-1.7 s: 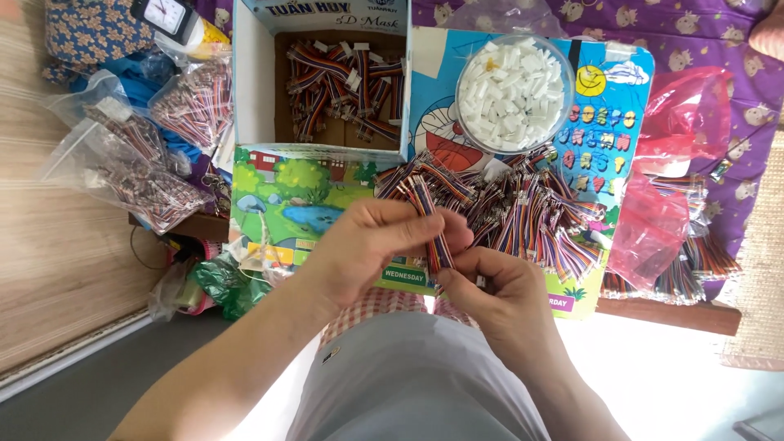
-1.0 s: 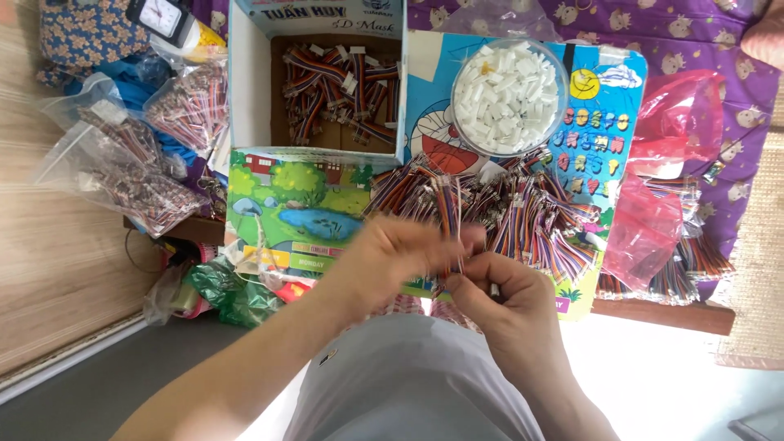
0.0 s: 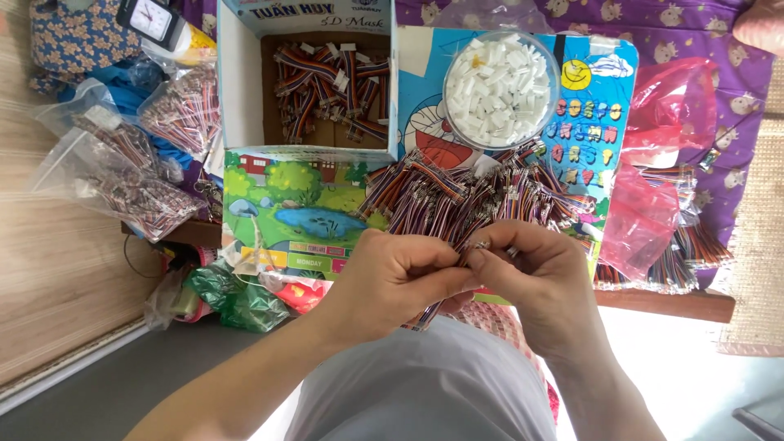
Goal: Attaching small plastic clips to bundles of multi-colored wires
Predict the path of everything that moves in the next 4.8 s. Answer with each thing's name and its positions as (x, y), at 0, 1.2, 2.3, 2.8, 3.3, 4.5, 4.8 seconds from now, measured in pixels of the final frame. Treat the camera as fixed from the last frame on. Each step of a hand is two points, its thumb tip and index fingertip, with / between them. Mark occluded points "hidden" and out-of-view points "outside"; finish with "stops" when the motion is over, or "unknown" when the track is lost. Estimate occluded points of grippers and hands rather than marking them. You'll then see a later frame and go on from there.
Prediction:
multi-colored ribbon wire: (446, 289) (448, 302) (442, 302) (443, 306) (443, 298) (456, 278) (454, 278)
left hand: (476, 276)/(441, 302) (492, 300)/(479, 312) (482, 301)/(472, 313) (483, 302)/(471, 317) (480, 294)/(471, 310) (486, 272)/(489, 288) (477, 267)/(482, 281)
right hand: (470, 257)/(471, 255) (479, 261)/(468, 258) (479, 253)/(466, 254) (484, 247)/(470, 255) (486, 239)/(476, 264) (491, 238)/(483, 235) (496, 244)/(466, 236)

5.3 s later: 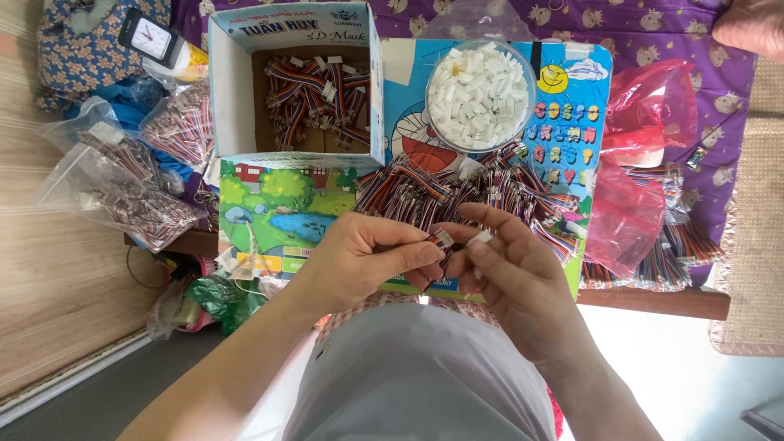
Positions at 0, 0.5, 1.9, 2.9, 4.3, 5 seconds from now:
multi-colored ribbon wire: (410, 257) (422, 284) (397, 288) (394, 267) (276, 103) (276, 103)
multi-colored ribbon wire: hidden hidden hidden hidden (428, 186) (430, 209)
small white plastic clip: (483, 236) (447, 266) (449, 281) (437, 267) (281, 74) (281, 74)
left hand: (436, 253)/(445, 256) (447, 300)/(448, 311) (438, 289)/(432, 299) (423, 266)/(396, 280) (445, 212)/(453, 225) (443, 216)/(456, 211)
right hand: (473, 248)/(463, 212) (461, 274)/(444, 253) (456, 288)/(451, 272) (442, 274)/(440, 259) (456, 220)/(449, 216) (439, 254)/(436, 259)

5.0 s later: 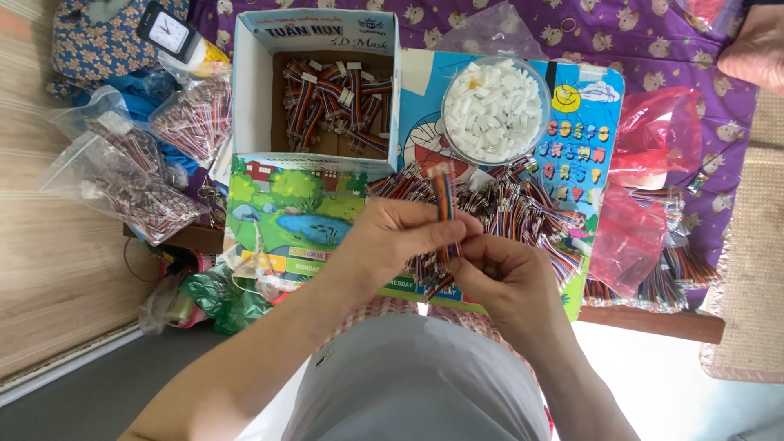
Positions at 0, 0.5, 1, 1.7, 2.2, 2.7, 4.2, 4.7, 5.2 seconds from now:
multi-colored ribbon wire: (446, 218) (452, 277) (434, 280) (421, 283) (413, 295) (411, 293) (404, 267) (403, 257) (402, 240)
small white plastic clip: hidden hidden hidden (472, 262) (466, 286) (465, 284) (452, 264) (450, 255) (441, 246)
left hand: (461, 226)/(473, 222) (480, 269)/(494, 262) (472, 264)/(473, 270) (445, 292)/(455, 296) (448, 298)/(445, 312) (447, 296)/(445, 311) (439, 264)/(407, 278) (437, 260)/(409, 276) (436, 244)/(426, 260)
right hand: (451, 263)/(448, 269) (473, 232)/(456, 234) (467, 240)/(444, 230) (473, 276)/(458, 247) (474, 297)/(460, 275) (474, 294)/(461, 270) (455, 278)/(454, 261) (454, 266)/(445, 254) (439, 261)/(434, 251)

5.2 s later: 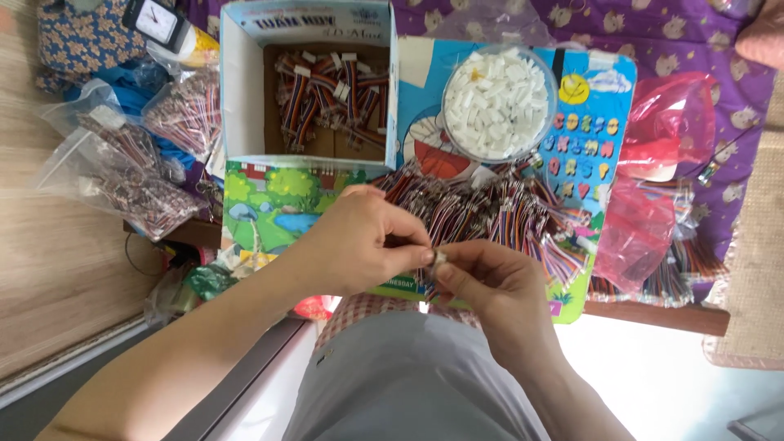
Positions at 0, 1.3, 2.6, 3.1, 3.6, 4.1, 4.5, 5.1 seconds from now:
multi-colored ribbon wire: (398, 249) (310, 103) stops
multi-colored ribbon wire: hidden hidden (440, 209) (434, 288) (418, 272) (425, 265) (417, 288) (395, 293)
small white plastic clip: (439, 257) (328, 80) stops
handful of white plastic clips: hidden (509, 116) hidden (511, 263) (485, 252) (473, 274) (502, 300) (522, 291)
left hand: (433, 255)/(423, 271) (369, 215)/(370, 213) (451, 235)/(466, 224) (459, 291)/(466, 294) (444, 278)/(457, 284) (445, 275)/(456, 274) (438, 308)/(447, 314) (430, 308)/(424, 321)
right hand: (437, 270)/(432, 260) (500, 109)/(500, 105) (430, 254)/(430, 251) (451, 232)/(442, 239) (495, 225)/(458, 196) (460, 238)/(454, 245) (461, 283)/(445, 275) (460, 301)/(450, 285)

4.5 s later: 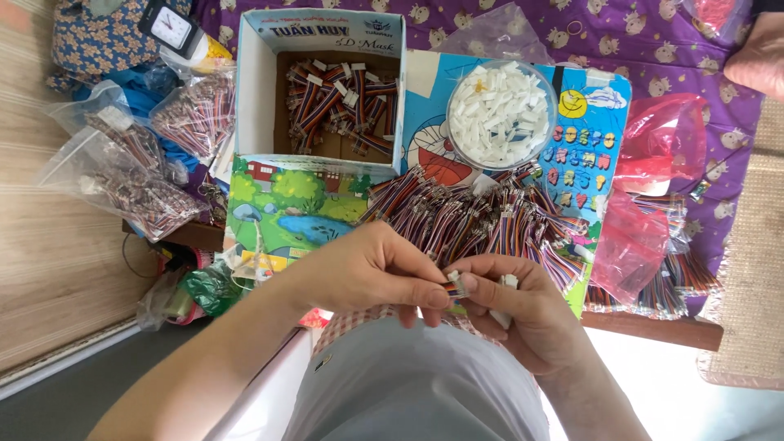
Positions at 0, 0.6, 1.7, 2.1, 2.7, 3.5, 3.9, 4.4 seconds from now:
multi-colored ribbon wire: (419, 289) (400, 295) (402, 277) (414, 280) (423, 265) (402, 256) (326, 79) (304, 84)
small white plastic clip: (454, 277) (459, 292) (447, 281) (460, 272) (462, 266) (442, 262) (331, 48) (321, 59)
handful of white plastic clips: (503, 299) (523, 290) (499, 299) (521, 285) (520, 280) (489, 285) (510, 270) (460, 284)
left hand: (443, 302)/(451, 310) (435, 302)/(429, 315) (438, 291)/(419, 302) (445, 271)/(439, 286) (438, 279)/(420, 295) (427, 265)/(399, 278) (355, 118)/(354, 96) (380, 222)/(372, 227)
right hand: (464, 282)/(448, 274) (463, 299)/(453, 284) (441, 296)/(443, 279) (460, 279)/(457, 264) (462, 274)/(459, 259) (437, 273)/(435, 265) (516, 214)/(481, 227) (441, 248)/(430, 244)

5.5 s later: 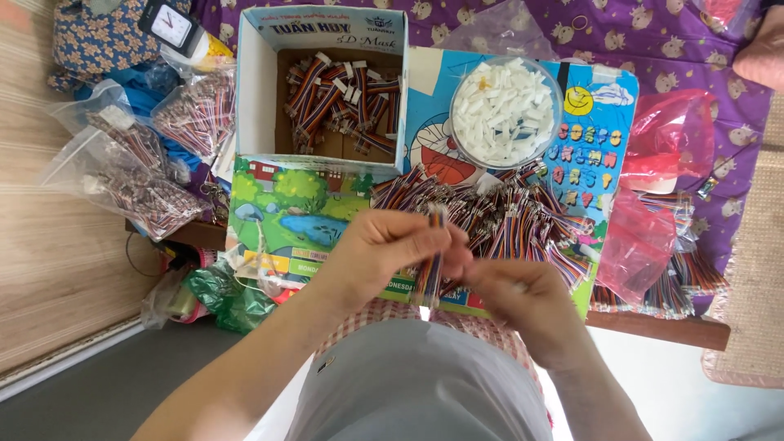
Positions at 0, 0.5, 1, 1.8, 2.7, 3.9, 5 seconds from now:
multi-colored ribbon wire: (431, 257) (436, 277) (428, 274) (427, 290) (408, 297) (408, 292) (410, 272)
left hand: (448, 239)/(465, 244) (465, 271)/(470, 280) (450, 270)/(459, 280) (456, 292)/(461, 308) (449, 299)/(441, 315) (445, 296)/(433, 310) (438, 286)/(409, 298)
right hand: (472, 277)/(458, 274) (480, 242)/(458, 245) (494, 268)/(483, 262) (475, 281)/(470, 271) (474, 295)/(459, 276) (467, 289)/(458, 277) (454, 283)/(452, 272)

